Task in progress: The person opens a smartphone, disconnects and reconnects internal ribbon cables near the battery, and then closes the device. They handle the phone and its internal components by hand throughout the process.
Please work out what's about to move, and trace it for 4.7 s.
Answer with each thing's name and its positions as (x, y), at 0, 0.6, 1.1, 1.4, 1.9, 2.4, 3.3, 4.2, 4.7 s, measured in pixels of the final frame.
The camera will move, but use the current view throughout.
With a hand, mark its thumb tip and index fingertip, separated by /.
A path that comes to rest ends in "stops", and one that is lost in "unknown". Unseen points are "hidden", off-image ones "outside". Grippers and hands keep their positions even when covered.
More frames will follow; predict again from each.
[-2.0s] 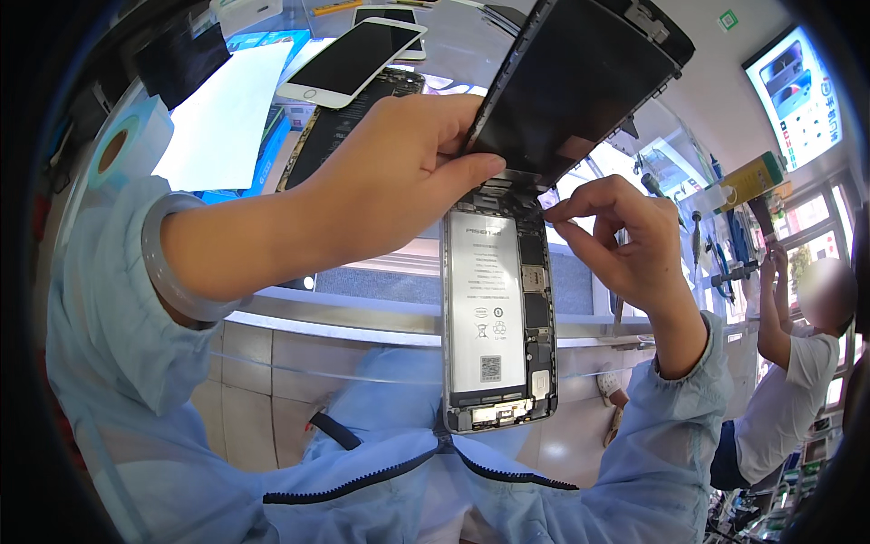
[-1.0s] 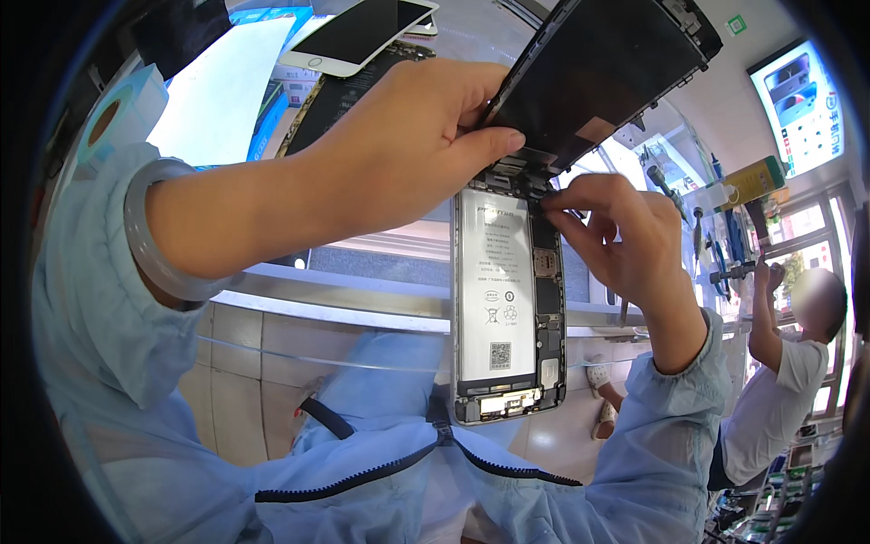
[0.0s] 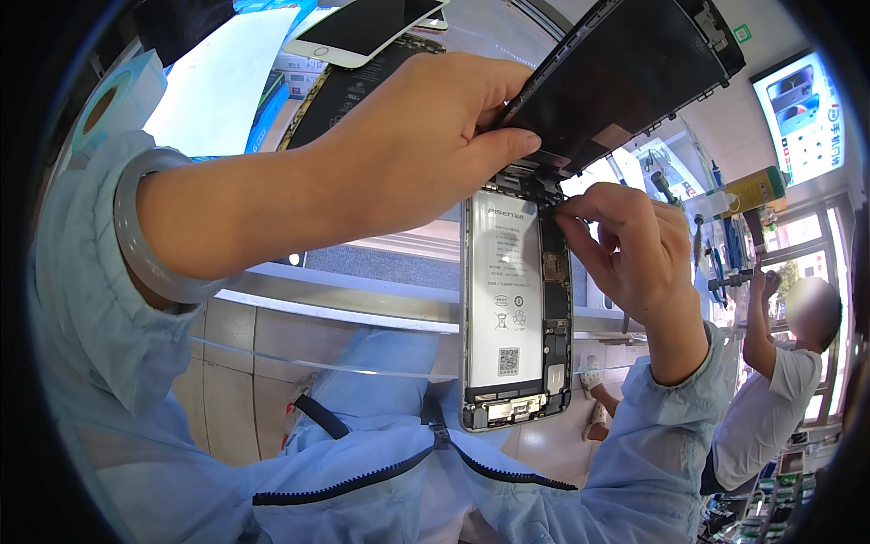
right hand: (570, 216)/(584, 206) (572, 226)/(590, 190) (567, 211)/(598, 180) (571, 230)/(585, 197) (569, 222)/(590, 196) (567, 216)/(583, 193) (567, 223)/(581, 210) (571, 226)/(579, 215) (576, 219)/(590, 202)

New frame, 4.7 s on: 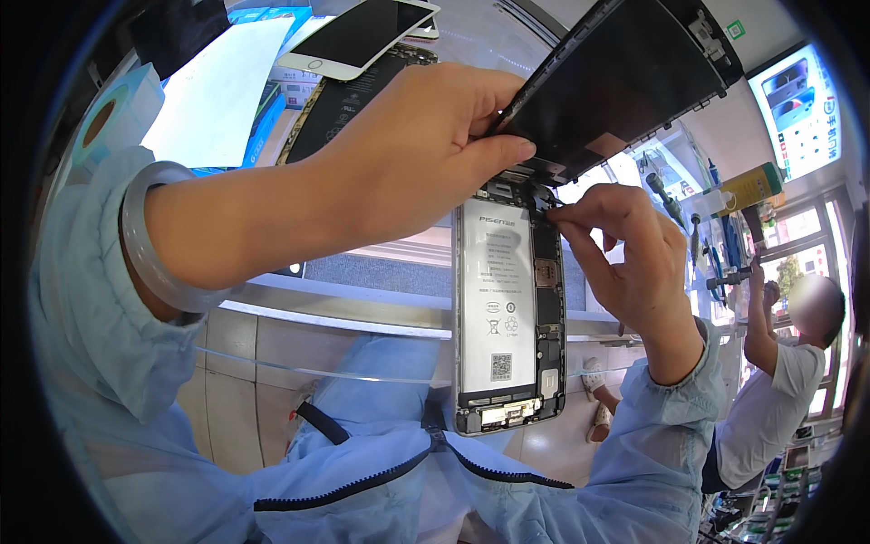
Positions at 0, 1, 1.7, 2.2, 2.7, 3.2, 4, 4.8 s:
right hand: (569, 223)/(583, 206) (572, 222)/(587, 201) (565, 227)/(576, 207) (563, 220)/(581, 186) (559, 221)/(578, 211) (565, 207)/(583, 200) (561, 222)/(578, 197) (562, 225)/(592, 184)

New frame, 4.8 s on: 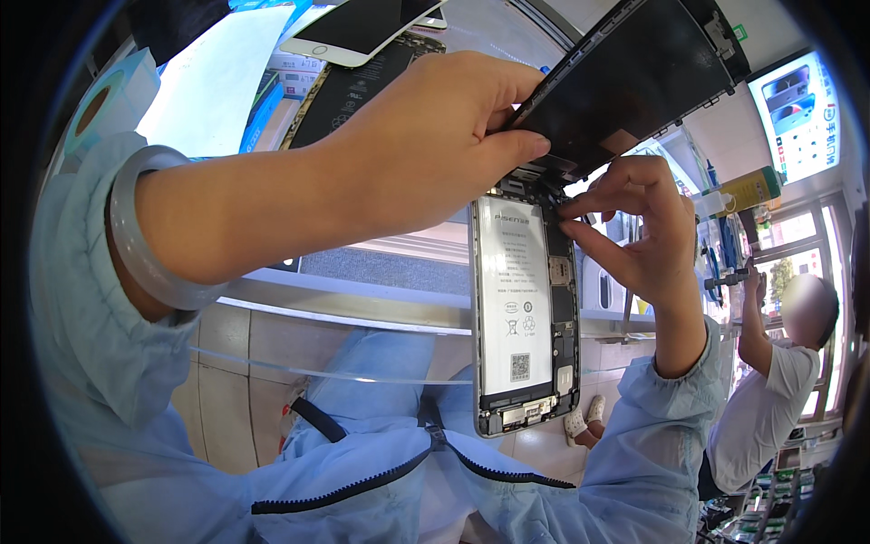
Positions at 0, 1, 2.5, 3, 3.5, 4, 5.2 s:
left hand: (534, 153)/(544, 144) (530, 152)/(537, 140) (455, 150)/(500, 154) (462, 152)/(507, 155) (472, 154)/(518, 155) (468, 151)/(511, 154) (481, 154)/(532, 157)
right hand: (566, 222)/(598, 182) (566, 219)/(590, 196) (568, 221)/(592, 200) (568, 219)/(594, 195) (563, 223)/(589, 201) (560, 216)/(587, 185) (561, 217)/(601, 183)

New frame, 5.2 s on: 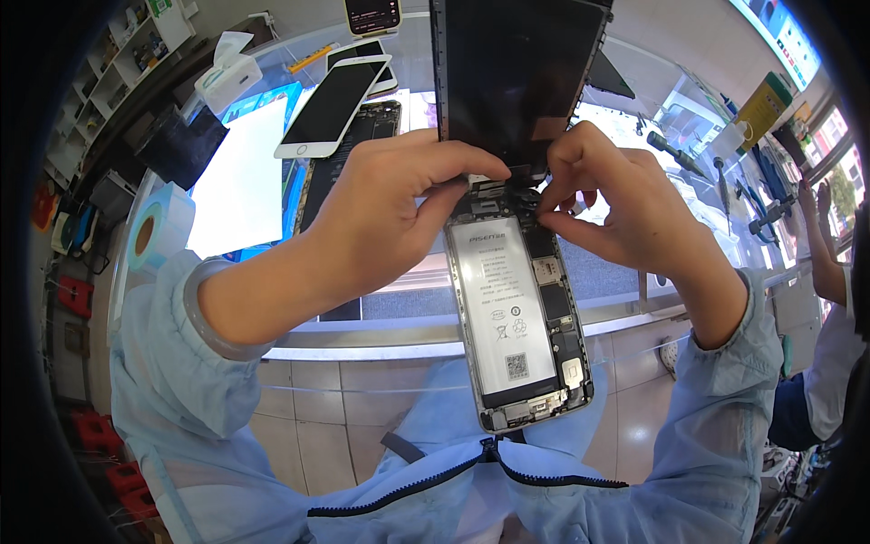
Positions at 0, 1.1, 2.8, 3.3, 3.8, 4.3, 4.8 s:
right hand: (547, 215)/(561, 172) (559, 237)/(545, 200) (558, 228)/(549, 197) (551, 213)/(549, 166) (558, 215)/(549, 178) (558, 224)/(547, 188) (559, 218)/(555, 171)

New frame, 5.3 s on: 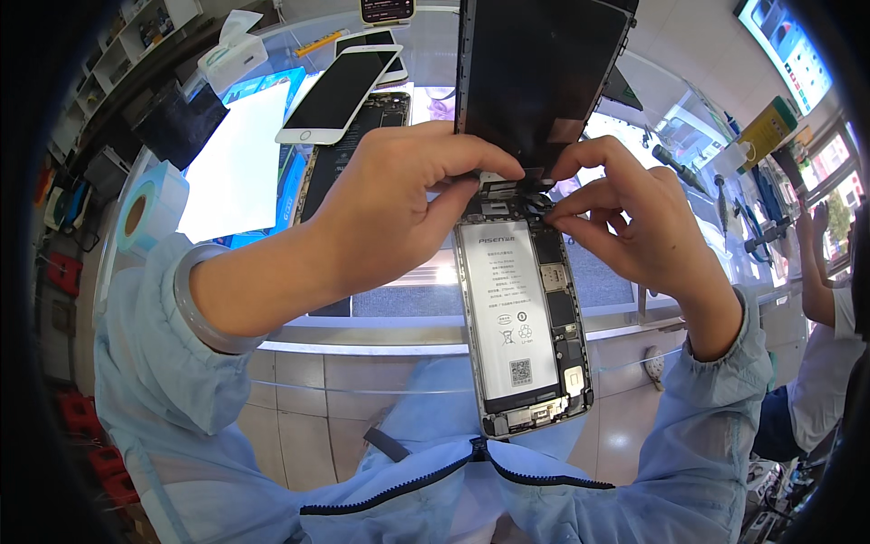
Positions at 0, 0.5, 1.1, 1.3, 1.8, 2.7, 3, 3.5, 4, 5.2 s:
left hand: (461, 185)/(508, 173) (459, 185)/(509, 175) (453, 185)/(503, 174) (455, 185)/(502, 175) (464, 185)/(510, 174) (459, 185)/(508, 173) (458, 186)/(507, 174) (465, 184)/(510, 176) (459, 188)/(506, 180) (465, 197)/(505, 198)
right hand: (562, 222)/(566, 173) (564, 235)/(555, 188) (566, 231)/(553, 179) (566, 234)/(549, 183) (582, 218)/(583, 190) (561, 226)/(559, 209) (564, 233)/(556, 219) (584, 241)/(569, 235) (569, 231)/(575, 232) (566, 235)/(557, 223)

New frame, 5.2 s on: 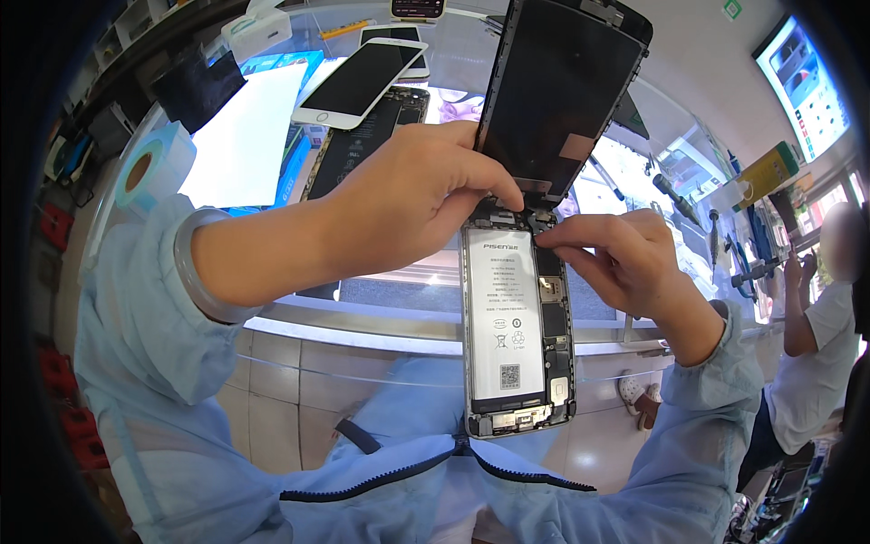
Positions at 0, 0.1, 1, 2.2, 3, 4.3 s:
left hand: (472, 198)/(511, 204) (474, 197)/(513, 203) (471, 193)/(509, 200) (474, 189)/(510, 197) (473, 189)/(509, 199) (448, 209)/(529, 244)
right hand: (564, 248)/(558, 235) (560, 248)/(556, 234) (556, 241)/(561, 212) (555, 237)/(567, 231) (568, 254)/(571, 246) (566, 240)/(572, 210)

